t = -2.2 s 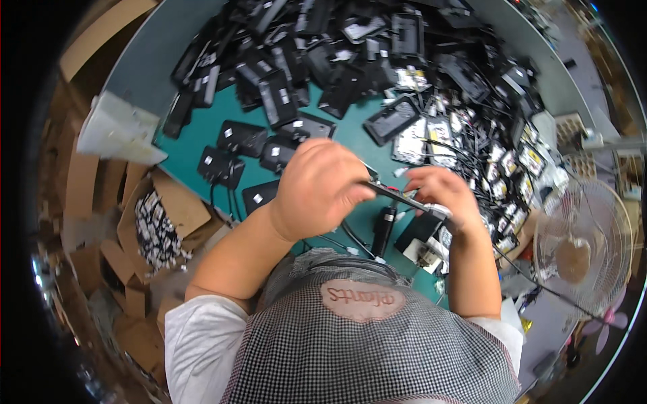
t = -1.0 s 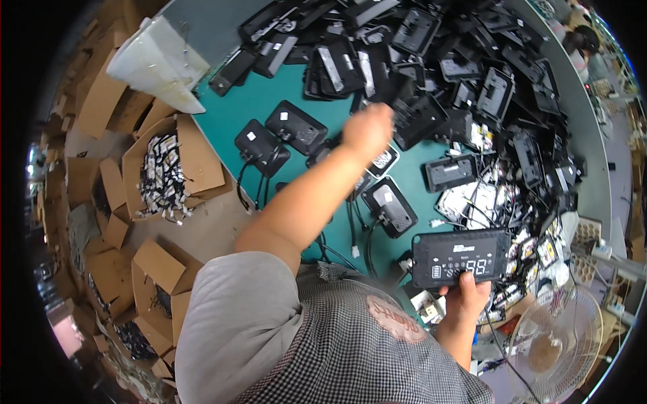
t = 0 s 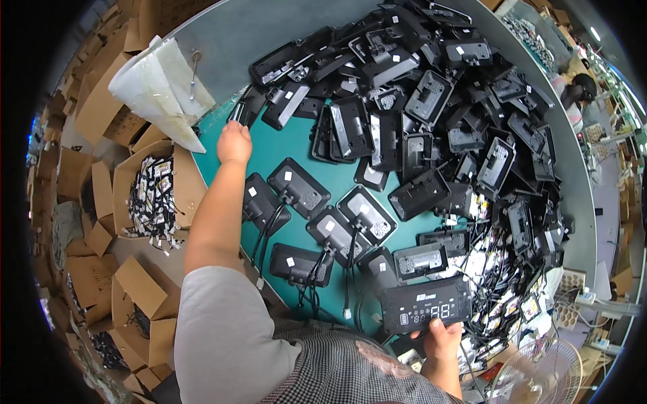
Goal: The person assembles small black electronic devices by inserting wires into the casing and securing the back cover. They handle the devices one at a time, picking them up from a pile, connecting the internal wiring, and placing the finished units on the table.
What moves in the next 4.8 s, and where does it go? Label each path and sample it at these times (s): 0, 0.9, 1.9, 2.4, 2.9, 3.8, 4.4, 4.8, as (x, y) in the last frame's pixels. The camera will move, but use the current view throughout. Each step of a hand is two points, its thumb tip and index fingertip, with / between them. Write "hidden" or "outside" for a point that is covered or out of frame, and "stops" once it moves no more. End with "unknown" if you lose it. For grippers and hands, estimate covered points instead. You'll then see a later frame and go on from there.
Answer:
black display module with wires: (427, 305) (428, 343) (413, 363) (417, 354) (408, 349) (437, 262) (429, 256) (431, 278)
tinted plastic screen cover: (247, 108) (399, 342) (419, 373) (427, 366) (417, 361) (443, 272) (435, 261) (436, 284)
black plastic back casing: (421, 261) (421, 261) (421, 261) (421, 261) (421, 261) (421, 261) (438, 266) (444, 290)
left hand: (249, 130)/(243, 131) (377, 338)/(370, 330) (382, 379)/(425, 349) (381, 355)/(399, 345) (378, 365)/(392, 345) (412, 284)/(436, 242) (412, 276)/(425, 237) (411, 303)/(421, 256)
right hand: (435, 318)/(433, 301) (409, 355)/(417, 336) (398, 384)/(399, 369) (445, 360)/(433, 345) (446, 354)/(440, 343) (428, 286)/(427, 285) (422, 277)/(422, 276) (428, 303)/(434, 300)

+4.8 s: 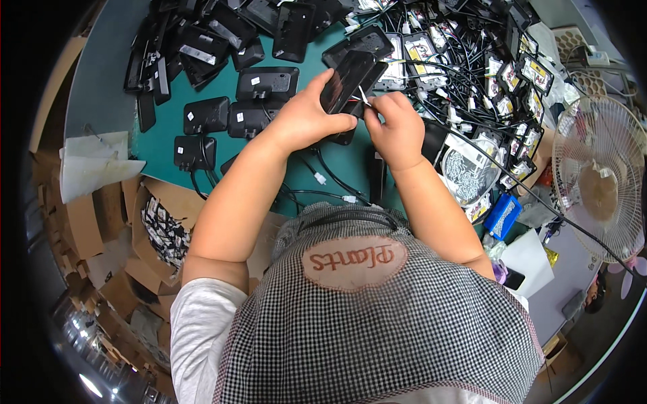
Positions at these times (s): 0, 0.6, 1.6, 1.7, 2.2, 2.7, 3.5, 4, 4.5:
black display module with wires: (347, 83) (336, 118) (362, 188) (366, 188) (348, 171) (344, 150) (331, 87) stops
tinted plastic screen cover: (346, 82) (336, 112) (361, 176) (365, 177) (348, 155) hidden hidden hidden hidden
black plastic back casing: (369, 83) (364, 123) (373, 221) (376, 221) (350, 189) (343, 150) (330, 85) (336, 87) (336, 87)
black display module with wires: (392, 63) (392, 63) (392, 63) (392, 63) (392, 63) (392, 63) (392, 63) (385, 47) outside
left hand: (346, 122)/(325, 73) (335, 164)/(311, 95) (366, 238)/(350, 146) (367, 239)/(352, 148) (348, 201)/(314, 168) (349, 176)/(342, 168) (302, 136)/(302, 128) (312, 128)/(310, 117) (274, 114)/(271, 105)
right hand: (367, 109)/(370, 102) (362, 143)/(366, 127) (371, 209)/(374, 108) (375, 191)/(372, 109) (410, 114)/(384, 131) (354, 128)/(375, 105) (345, 88)/(347, 72) (379, 80)/(381, 43) (477, 10)/(484, 6)

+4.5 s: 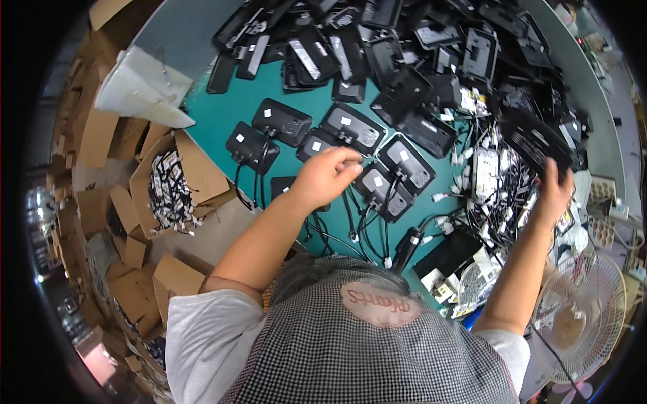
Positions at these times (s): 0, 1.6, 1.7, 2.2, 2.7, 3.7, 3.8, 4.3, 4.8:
black display module with wires: (536, 141) (438, 239) (428, 255) (438, 272) (439, 283) (434, 280) (439, 277) (415, 266) (403, 232)
tinted plastic screen cover: (221, 74) (265, 100) (325, 139) (420, 276) (418, 322) (443, 300) (448, 297) (425, 285) (411, 244)
left hand: (357, 168)/(357, 157) (244, 121)/(253, 109) (297, 155)/(311, 145) (381, 258)/(398, 243) (388, 313)/(433, 291) (406, 308)/(435, 260) (397, 303)/(433, 272) (374, 272)/(392, 249) (381, 267)/(396, 205)
right hand: (551, 163)/(556, 158) (469, 229)/(471, 209) (449, 237)/(455, 219) (428, 280)/(441, 254) (440, 290)/(446, 261) (444, 283)/(434, 263) (471, 273)/(459, 255) (454, 275)/(449, 266) (390, 278)/(391, 235)

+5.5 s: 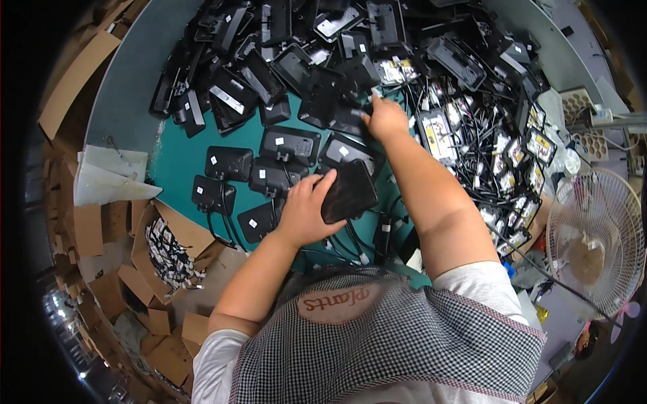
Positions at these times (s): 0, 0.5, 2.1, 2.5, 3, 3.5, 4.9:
black display module with wires: (349, 191) (363, 184) (375, 266) (389, 277) (385, 217) (380, 218) (360, 234)
tinted plastic screen cover: (349, 190) (355, 183) (367, 266) (380, 277) (390, 235) (381, 222) hidden
black plastic back casing: (346, 118) (389, 141) (422, 191) (418, 184) (414, 219) (411, 214) (380, 237)
left hand: (338, 221)/(332, 170) (372, 221)/(356, 158) (388, 317)/(364, 213) (395, 349)/(384, 223) (370, 286)/(364, 201) (373, 273)/(357, 192) unknown
right hand: (366, 117)/(376, 103) (408, 161)/(418, 166) (403, 233)/(408, 224) (403, 217)/(394, 209) (390, 241)/(389, 225) (393, 240)/(387, 235) (375, 264)/(378, 256)

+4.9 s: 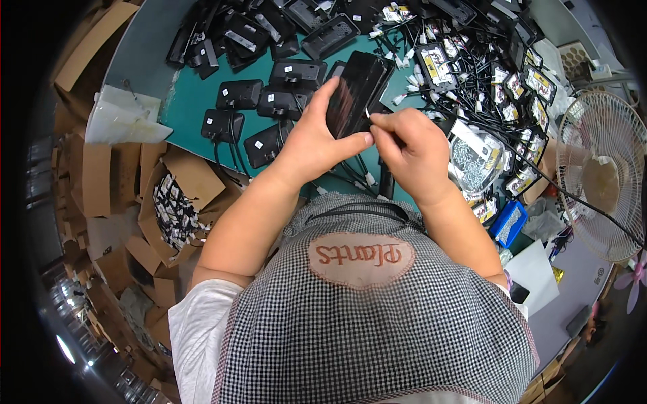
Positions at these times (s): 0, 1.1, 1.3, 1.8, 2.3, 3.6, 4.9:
black display module with wires: (358, 96) (378, 136) (383, 135) (378, 118) (363, 117) (364, 65) hidden
tinted plastic screen cover: hidden (380, 134) (386, 133) (377, 111) hidden hidden hidden
black plastic back casing: (378, 101) (391, 148) (397, 141) (379, 126) (363, 116) (364, 64) hidden
black display module with wires: (436, 67) (436, 67) (436, 67) (436, 67) (436, 67) (436, 67) (421, 43)
right hand: (375, 131)/(377, 120) (386, 174)/(398, 77) (388, 144)/(399, 74) (450, 87)/(415, 95) (372, 105)/(381, 96) (375, 66)/(375, 60) (504, 40)/(447, 21)

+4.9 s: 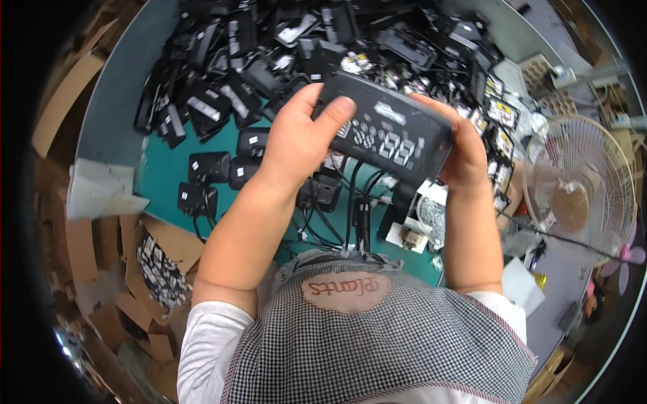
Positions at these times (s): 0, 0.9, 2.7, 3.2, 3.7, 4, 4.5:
black display module with wires: (384, 129) (399, 136) (367, 203) (377, 203) (378, 201) (375, 201) (380, 198)
black plastic back casing: (406, 49) (406, 49) (406, 49) (406, 49) (432, 50) (441, 82) (410, 104)
left hand: (348, 103)/(352, 97) (225, 106)/(216, 108) unknown
right hand: (469, 125)/(410, 101) (401, 147)/(400, 139) (378, 218)/(365, 187) (389, 215)/(377, 187) (390, 213)/(376, 188) (388, 212)/(373, 192) (394, 207)/(382, 194)

